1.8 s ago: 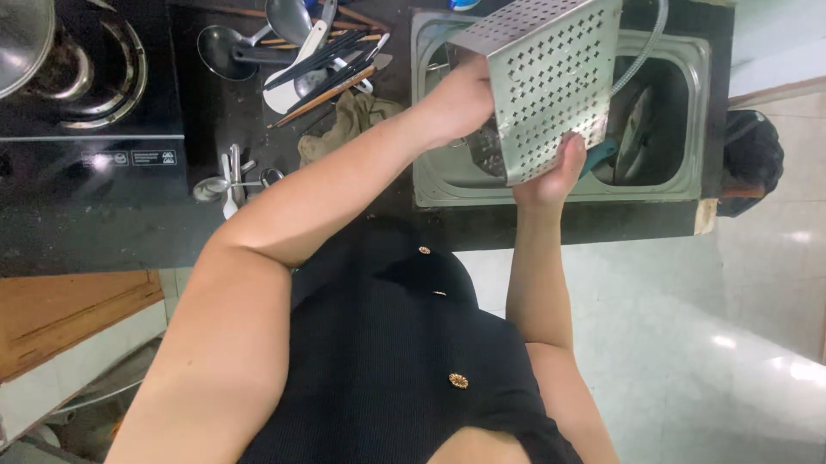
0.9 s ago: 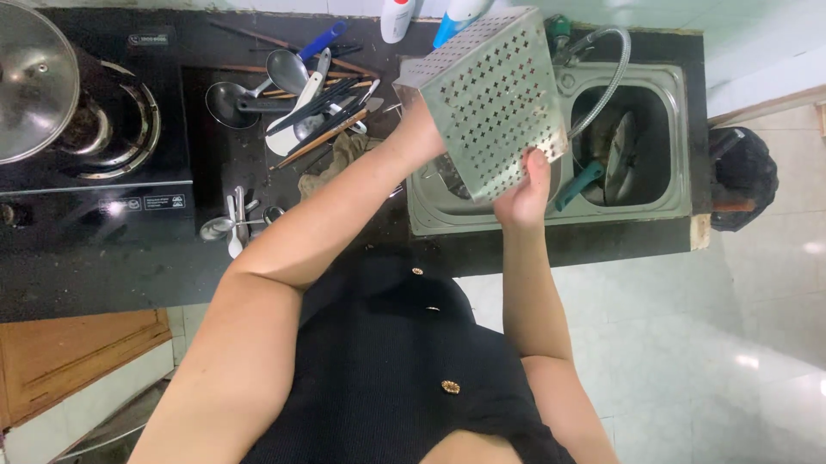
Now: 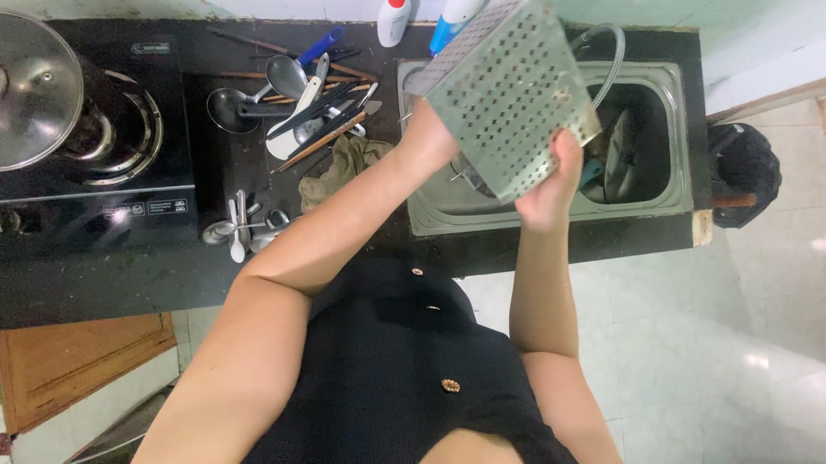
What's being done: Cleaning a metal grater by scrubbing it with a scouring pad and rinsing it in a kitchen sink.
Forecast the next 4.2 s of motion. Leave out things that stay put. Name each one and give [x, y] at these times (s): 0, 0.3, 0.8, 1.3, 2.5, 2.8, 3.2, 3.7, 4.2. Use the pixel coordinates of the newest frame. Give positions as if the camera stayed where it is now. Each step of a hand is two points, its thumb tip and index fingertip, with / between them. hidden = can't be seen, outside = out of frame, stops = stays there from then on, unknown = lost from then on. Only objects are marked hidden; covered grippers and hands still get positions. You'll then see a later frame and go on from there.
perforated metal grater box: [506, 98] [502, 105] [518, 111] [518, 93] [496, 89] [504, 87] [499, 85] [526, 82] [551, 76]
red mesh scouring pad: hidden hidden hidden [464, 99] [516, 144] [515, 158] [523, 135] [554, 130] [575, 140]
left hand: [491, 110]/[495, 71] [517, 131]/[538, 88] [475, 154]/[489, 138] [458, 94]/[479, 54] [503, 159]/[516, 144] [519, 148]/[541, 126] [507, 151]/[523, 139] [532, 146]/[537, 132] [555, 136]/[560, 125]
right hand: [571, 138]/[545, 102] [555, 142]/[531, 114] [579, 136]/[554, 108] [566, 114]/[532, 93] [551, 123]/[519, 110] [563, 115]/[531, 91] [559, 110]/[520, 91] [586, 110]/[550, 82] [597, 117]/[556, 90]

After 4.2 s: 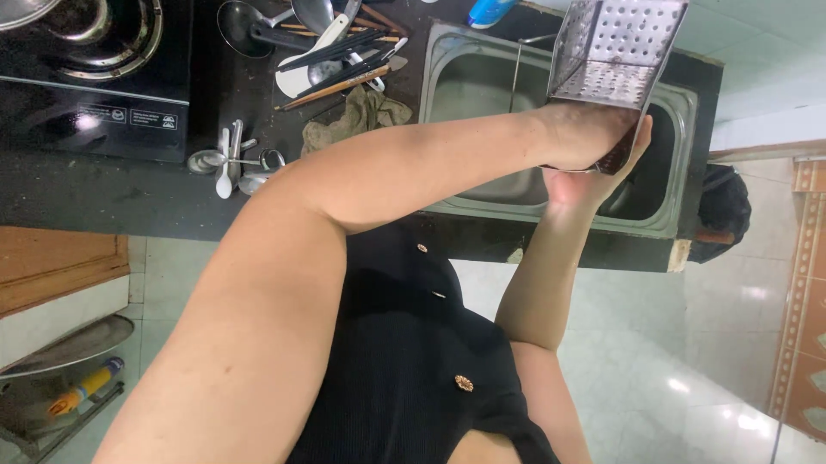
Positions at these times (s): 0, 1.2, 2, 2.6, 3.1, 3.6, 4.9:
perforated metal grater box: [613, 75] [590, 68] [575, 50] [578, 100] [573, 111] [563, 123] [555, 136]
red mesh scouring pad: [619, 148] [603, 135] [578, 106] [582, 20] [598, 72] [579, 77] [592, 118]
left hand: [601, 141]/[607, 129] [579, 151]/[585, 147] [560, 119]/[574, 93] outside [562, 99]/[594, 81] [562, 75]/[588, 40] [577, 119]/[600, 106]
right hand: [650, 129]/[614, 91] [627, 119]/[597, 95] [627, 104]/[593, 77] [560, 139]/[656, 102] [527, 152]/[628, 115] [519, 157]/[608, 114] [527, 171]/[610, 124]

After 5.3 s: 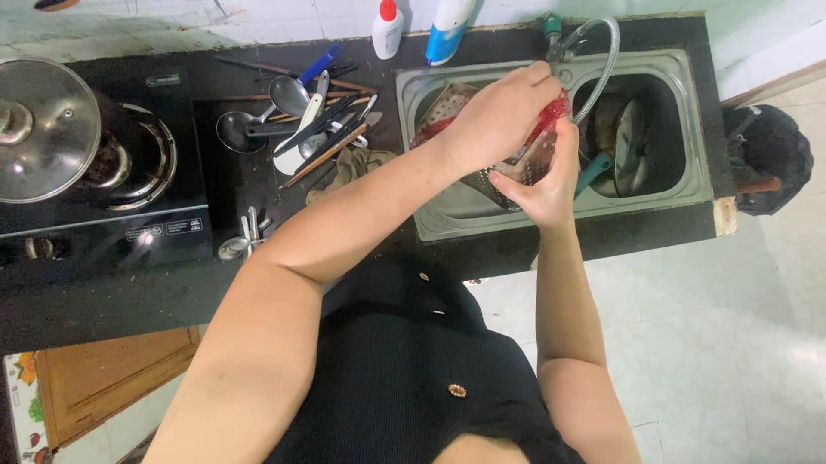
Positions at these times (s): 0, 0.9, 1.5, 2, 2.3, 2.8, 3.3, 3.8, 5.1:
red mesh scouring pad: [547, 116] [496, 96] [521, 119] [498, 101] [492, 101] [464, 75] [479, 69] [501, 90] [494, 99]
left hand: [541, 113]/[553, 94] [488, 94]/[494, 75] [500, 160]/[529, 128] [481, 145]/[499, 117] [464, 134]/[485, 102] [465, 102]/[462, 53] [472, 103]/[484, 59] [483, 115]/[495, 76] [517, 116]/[516, 86]
right hand: [490, 177]/[546, 115] [502, 179]/[565, 120] [500, 156]/[555, 98] [509, 152]/[560, 94] [516, 153]/[564, 93] [542, 132]/[537, 109] [520, 150]/[548, 96] [508, 163]/[558, 101] [485, 165]/[563, 101]

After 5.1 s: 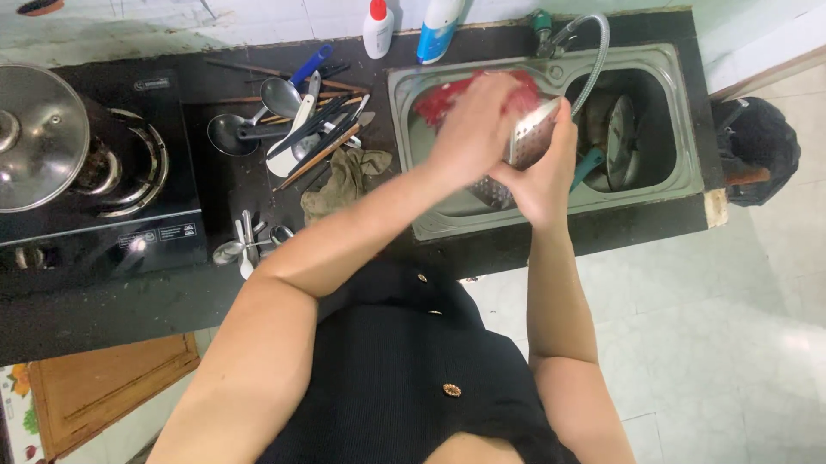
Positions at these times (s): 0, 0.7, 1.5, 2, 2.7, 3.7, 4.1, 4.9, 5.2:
perforated metal grater box: [501, 142] [491, 142] [500, 124] [491, 135] [496, 145] [496, 155] [491, 152] [492, 149] [501, 151]
red mesh scouring pad: [490, 98] [492, 106] [499, 97] [481, 100] [494, 109] [491, 107] [481, 105] [495, 101] [467, 95]
left hand: [514, 114]/[513, 85] [507, 139]/[527, 106] [519, 159]/[546, 123] [525, 143]/[546, 123] [488, 114]/[504, 94] [475, 117]/[490, 100] [466, 111]/[481, 93] [481, 109]/[496, 93] [456, 90]/[467, 72]
right hand: [484, 165]/[561, 98] [468, 170]/[536, 107] [498, 176]/[564, 117] [484, 185]/[544, 119] [485, 196]/[543, 120] [493, 199]/[552, 123] [490, 199]/[547, 123] [491, 198]/[550, 117] [503, 200]/[561, 128]

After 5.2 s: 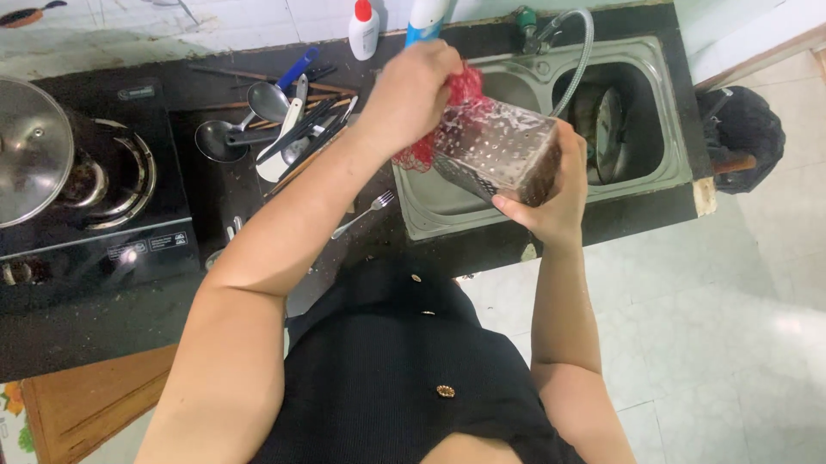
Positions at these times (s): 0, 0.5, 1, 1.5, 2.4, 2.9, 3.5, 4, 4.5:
perforated metal grater box: [493, 148] [497, 149] [508, 137] [504, 129] [486, 142] [494, 145] [503, 136] [494, 137] [508, 139]
red mesh scouring pad: [457, 93] [475, 101] [424, 37] [456, 85] [463, 108] [497, 105] [471, 84] [476, 93] [421, 82]
left hand: [446, 88]/[456, 70] [454, 109]/[468, 93] [417, 47]/[419, 3] [430, 105]/[436, 95] [443, 131]/[464, 115] [481, 123]/[501, 91] [466, 114]/[476, 96] [500, 134]/[515, 114] [417, 74]/[422, 59]
right hand: [496, 197]/[552, 124] [495, 196]/[555, 122] [514, 198]/[583, 123] [491, 181]/[562, 124] [488, 175]/[548, 103] [505, 150]/[541, 97] [522, 147]/[563, 105] [517, 147]/[551, 104] [553, 153]/[566, 115]

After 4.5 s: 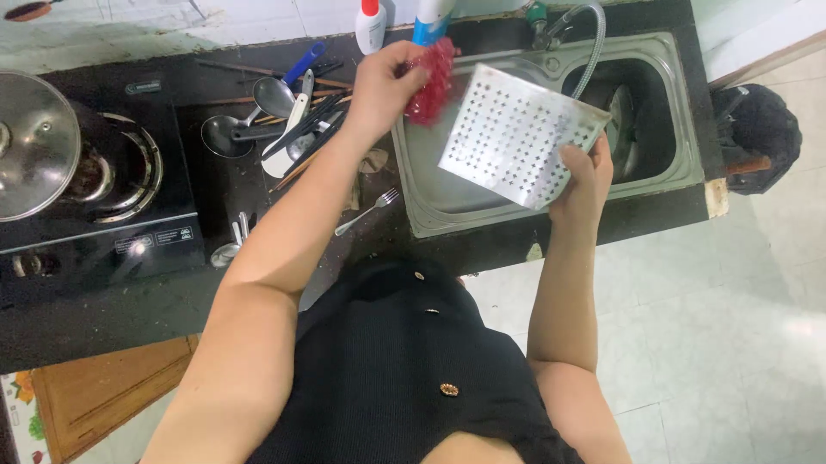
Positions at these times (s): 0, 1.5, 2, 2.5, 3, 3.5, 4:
perforated metal grater box: [519, 138] [501, 130] [501, 128] [495, 110] [488, 99] [503, 137] [504, 125]
red mesh scouring pad: [431, 80] [517, 111] [482, 116] [416, 147] [423, 159] [440, 122] [454, 75]
left hand: [426, 72]/[432, 56] [519, 111]/[526, 95] [510, 112]/[489, 108] [433, 81]/[448, 99] [437, 94]/[449, 91] [469, 132]/[463, 70] [456, 82]/[461, 35]
right hand: [564, 152]/[579, 114] [512, 143]/[548, 98] [471, 156]/[547, 88] [484, 171]/[499, 143] [472, 189]/[537, 137] [533, 162]/[531, 133] [519, 154]/[531, 116]

